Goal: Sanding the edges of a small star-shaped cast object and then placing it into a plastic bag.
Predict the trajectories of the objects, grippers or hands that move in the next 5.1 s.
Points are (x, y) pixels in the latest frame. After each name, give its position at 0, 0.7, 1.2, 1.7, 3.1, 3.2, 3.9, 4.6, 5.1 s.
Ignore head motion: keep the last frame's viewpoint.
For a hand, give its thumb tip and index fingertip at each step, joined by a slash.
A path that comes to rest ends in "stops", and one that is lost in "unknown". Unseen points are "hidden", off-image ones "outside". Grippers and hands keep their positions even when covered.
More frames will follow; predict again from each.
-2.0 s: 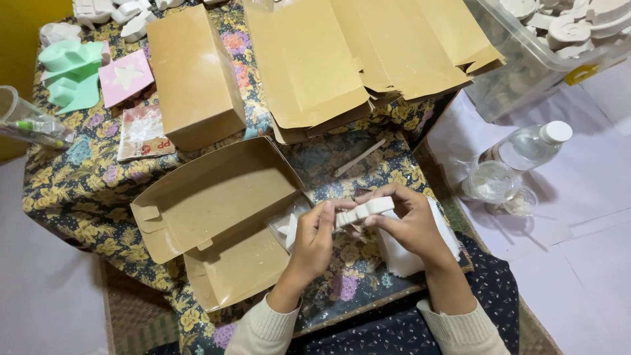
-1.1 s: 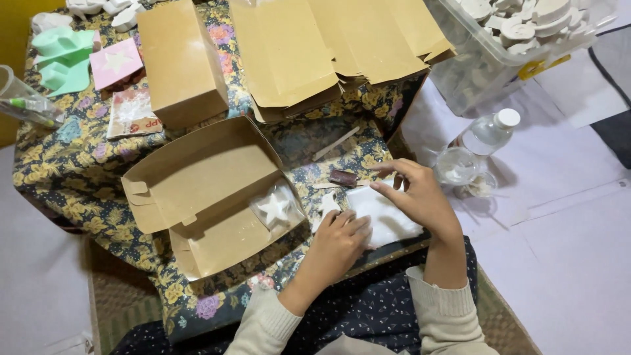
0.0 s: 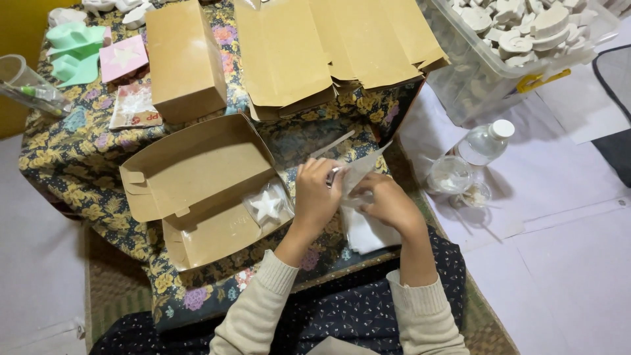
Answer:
white plaster cast piece: (314, 211) (314, 211) (314, 211) (314, 211) (322, 191) (327, 189) (332, 195) (324, 198) (311, 198)
clear plastic bag: (359, 176) (273, 182) (272, 204) (265, 212) (247, 199) (248, 198) (254, 199) (269, 198) (271, 200)
left hand: (349, 169)/(346, 171) (288, 198)/(290, 188) (267, 202)/(277, 207) (290, 211)/(285, 209) (236, 195)/(245, 199) (236, 195)/(245, 201) (251, 197)/(258, 203) (286, 192)/(293, 192) (303, 204)/(292, 206)
right hand: (357, 210)/(353, 195) (321, 195)/(324, 199) (304, 194)/(308, 208) (295, 207)/(320, 188) (311, 209)/(322, 187) (319, 203)/(324, 186) (320, 203)/(321, 178) (320, 187)/(328, 176) (314, 194)/(321, 166)

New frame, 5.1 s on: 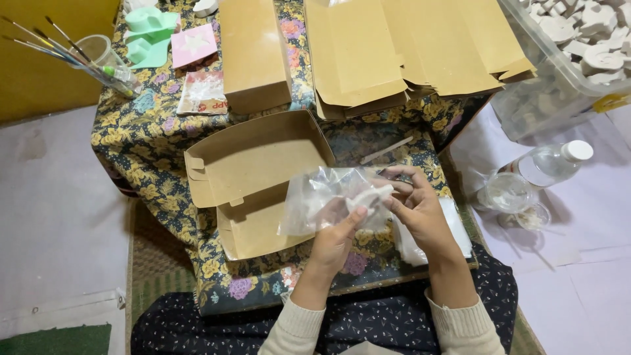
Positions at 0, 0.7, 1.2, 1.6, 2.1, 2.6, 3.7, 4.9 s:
white plaster cast piece: (367, 201) (372, 205) (362, 196) (372, 166) (346, 168) (329, 202) (354, 225) (374, 217)
clear plastic bag: (335, 200) (345, 206) (339, 211) (344, 181) (340, 182) (350, 165) (354, 205) (375, 206)
left hand: (368, 207)/(355, 208) (372, 218)/(373, 223) (389, 188)/(380, 187) (280, 221)/(330, 168) (312, 203)/(330, 168) (334, 200)/(334, 200) (351, 221)/(344, 219) (353, 210)/(356, 199)
right hand: (379, 198)/(387, 170) (389, 186)/(388, 180) (377, 185)/(369, 184) (390, 155)/(381, 161) (360, 127)/(348, 139) (375, 103)/(367, 117) (377, 208)/(375, 221) (398, 200)/(398, 181)

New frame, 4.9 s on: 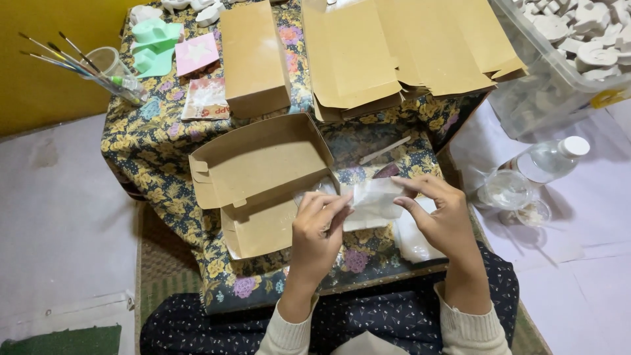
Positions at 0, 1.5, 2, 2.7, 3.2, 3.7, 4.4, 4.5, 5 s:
white plaster cast piece: (371, 214) (368, 213) (370, 215) (376, 209) (371, 213) (367, 212) (360, 225) (358, 226) (319, 200)
clear plastic bag: (372, 203) (368, 209) (369, 211) (376, 206) (370, 209) (367, 208) (360, 221) (358, 222) (319, 198)
left hand: (350, 207)/(353, 196) (350, 205)/(355, 189) (361, 208)/(366, 205) (366, 216)/(374, 201) (358, 207)/(359, 209) (373, 223)/(364, 191) (358, 206)/(348, 191) (350, 202)/(345, 191) (278, 211)/(277, 202)
right hand: (394, 197)/(393, 178) (382, 208)/(385, 180) (380, 200)/(379, 197) (386, 188)/(387, 188) (380, 199)/(378, 199) (382, 198)/(377, 186) (367, 214)/(365, 220) (366, 217)/(365, 220) (336, 195)/(332, 199)

